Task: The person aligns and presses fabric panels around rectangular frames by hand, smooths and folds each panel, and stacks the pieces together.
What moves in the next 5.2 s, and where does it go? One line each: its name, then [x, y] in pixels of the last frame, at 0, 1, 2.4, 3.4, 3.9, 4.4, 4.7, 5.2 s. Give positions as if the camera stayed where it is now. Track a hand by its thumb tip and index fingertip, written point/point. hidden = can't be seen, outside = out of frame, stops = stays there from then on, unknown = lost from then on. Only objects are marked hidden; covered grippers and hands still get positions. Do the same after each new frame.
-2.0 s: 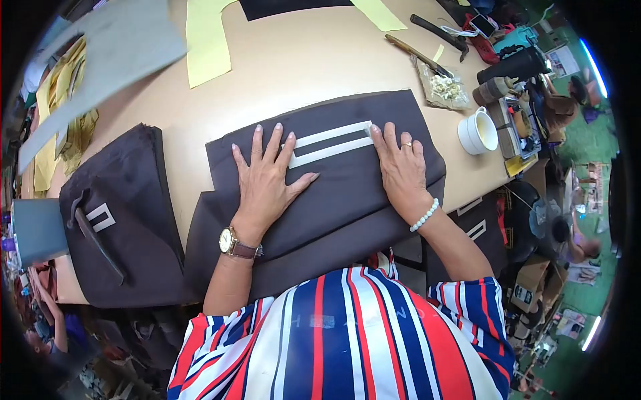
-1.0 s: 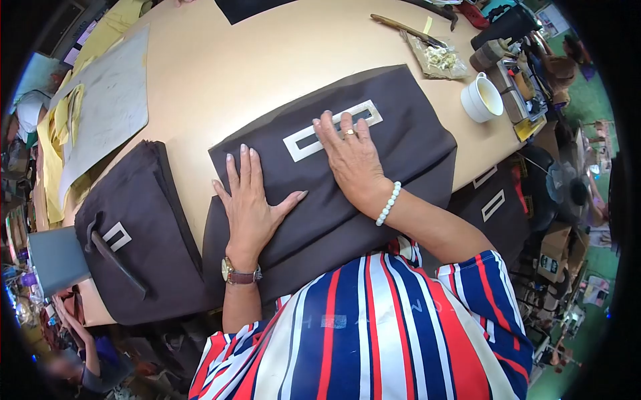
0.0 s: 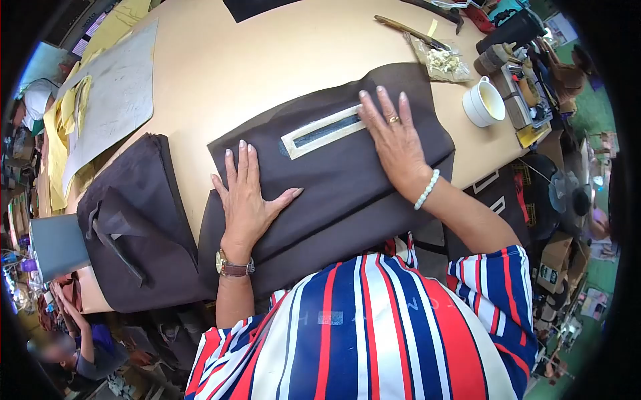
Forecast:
dark brown fabric panel with rectangular frame: [325, 180] [339, 174] [319, 189] outside [317, 141] [337, 168] [329, 144] [318, 113]
right hand: [380, 137]/[362, 105] [431, 126]/[457, 102] [427, 149]/[450, 122] unknown

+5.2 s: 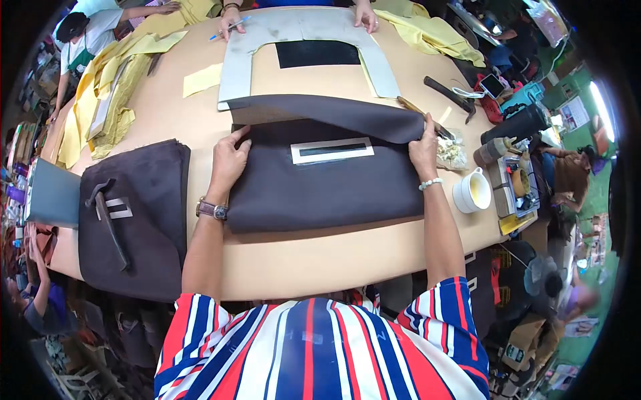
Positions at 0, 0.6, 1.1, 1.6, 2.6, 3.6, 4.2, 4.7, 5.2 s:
dark brown fabric panel with rectangular frame: [325, 175] [323, 157] [321, 158] [320, 218] [322, 204] [319, 203] [312, 199] [312, 200] [331, 202]
left hand: [249, 141]/[247, 127] [247, 111]/[248, 101] [249, 111]/[252, 96] [218, 157]/[216, 134] [241, 145]/[241, 138] [238, 139]/[237, 136] [186, 136]/[186, 129] [355, 256]/[356, 221] [273, 251]/[267, 222]
right hand: [416, 136]/[433, 111] [403, 111]/[424, 93] [410, 110]/[434, 95] [464, 151]/[492, 129] [404, 137]/[424, 118] [402, 134]/[429, 120] [401, 131]/[422, 116] [401, 132]/[422, 116] [270, 242]/[280, 204]

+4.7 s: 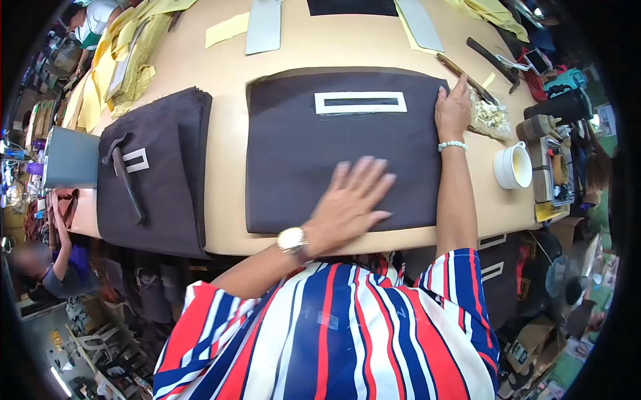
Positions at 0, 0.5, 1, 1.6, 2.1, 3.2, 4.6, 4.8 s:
dark brown fabric panel with rectangular frame: [343, 150] [362, 153] [363, 158] [367, 147] [363, 141] [482, 181] [468, 305] [462, 303]
left hand: [385, 216]/[389, 176] [295, 203]/[290, 171] [295, 204]/[292, 173] [283, 108]/[268, 109] [269, 104]/[242, 94] [295, 86]/[305, 62] [445, 304]/[448, 303] [437, 297]/[440, 292]
right hand: [443, 88]/[465, 75] [292, 193]/[305, 150] [482, 178]/[501, 158] [443, 101]/[486, 89] [445, 108]/[485, 99] [536, 198]/[561, 197] [509, 288]/[522, 282] [506, 287]/[520, 285]

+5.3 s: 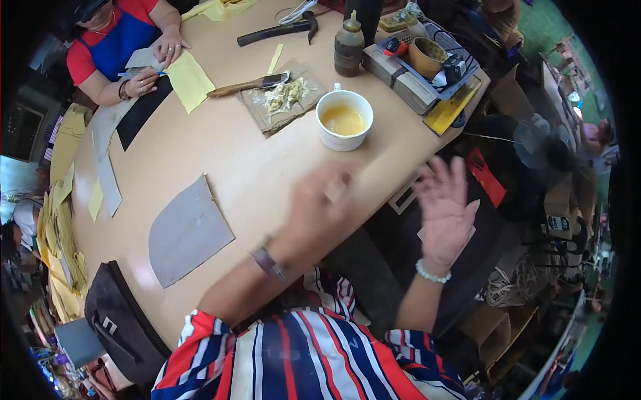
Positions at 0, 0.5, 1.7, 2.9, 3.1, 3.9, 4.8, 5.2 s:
plastic-covered pad with glue scraps: [282, 98] [276, 103] [249, 135] [236, 137] [233, 137] [233, 138] [225, 140] [222, 140]
left hand: [350, 185]/[351, 165] [250, 144]/[252, 124] [227, 166]/[231, 147] [251, 160]/[240, 156] stops
right hand: [483, 202]/[455, 159] [290, 184]/[289, 136] [258, 156]/[255, 121] [264, 151]/[256, 126] [258, 108]/[260, 109] [247, 148]/[273, 133] [298, 142]/[267, 136] [271, 149]/[262, 121]

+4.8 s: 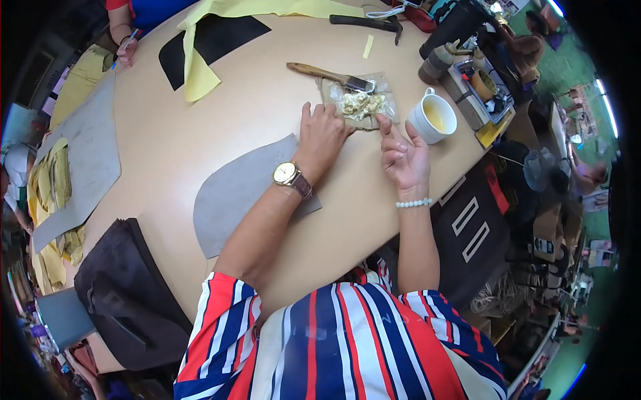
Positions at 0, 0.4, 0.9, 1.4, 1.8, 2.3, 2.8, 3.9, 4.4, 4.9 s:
dark brown fabric panel with rectangular frame: [125, 300] [125, 300] [125, 300] [125, 300] [125, 300] [125, 300] [125, 300] [125, 300] [139, 314] [148, 306]
plastic-covered pad with glue scraps: [359, 103] [357, 103] [358, 102] [359, 96] [359, 103] [378, 84] [393, 80] stops
left hand: [352, 128]/[337, 124] [351, 128]/[338, 124] [350, 127]/[338, 124] [341, 131]/[337, 123] [345, 129]/[340, 122] [375, 110]/[369, 107] [390, 105]/[379, 89] [116, 328]/[103, 335] [120, 321]/[108, 323] [119, 321]/[107, 322]
right hand: [408, 126]/[379, 112] [380, 125]/[379, 98] [376, 127]/[382, 120] [348, 90]/[329, 99] [389, 114]/[353, 116] [373, 177]/[390, 145] [387, 169]/[391, 148] [193, 243]/[171, 217] [132, 339]/[105, 271] [125, 290]/[116, 260]

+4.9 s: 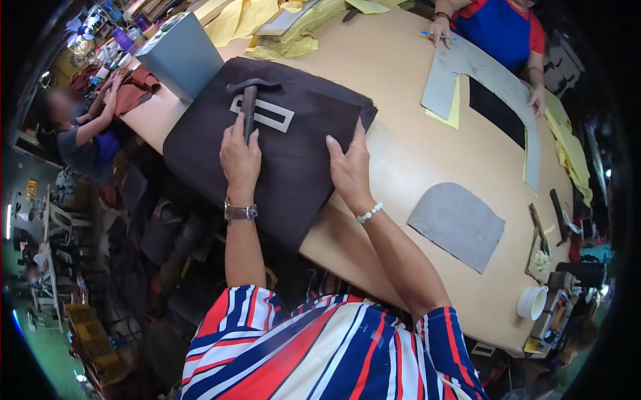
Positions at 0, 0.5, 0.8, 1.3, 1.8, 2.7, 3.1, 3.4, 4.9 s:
dark brown fabric panel with rectangular frame: [280, 160] [333, 191] [370, 224] [389, 250] [421, 275] [424, 257] [432, 260] [430, 260] [422, 258]
hammer with dark handle: [248, 110] [202, 104] [226, 98] [236, 115] stops
left hand: [254, 131]/[240, 115] [209, 125]/[195, 113] [228, 120]/[218, 104] [364, 142]/[351, 115] [408, 211]/[404, 208] [396, 183]/[405, 171] [444, 231]/[456, 208] [440, 232]/[453, 212] [439, 237]/[451, 211]
right hand: [331, 137]/[352, 115] [444, 182]/[456, 167] [509, 236]/[523, 222] [501, 270]/[523, 265] [506, 293]/[524, 290] [507, 251]/[531, 245] [511, 255]/[537, 254] [529, 305]/[541, 305] [483, 267]/[482, 240]

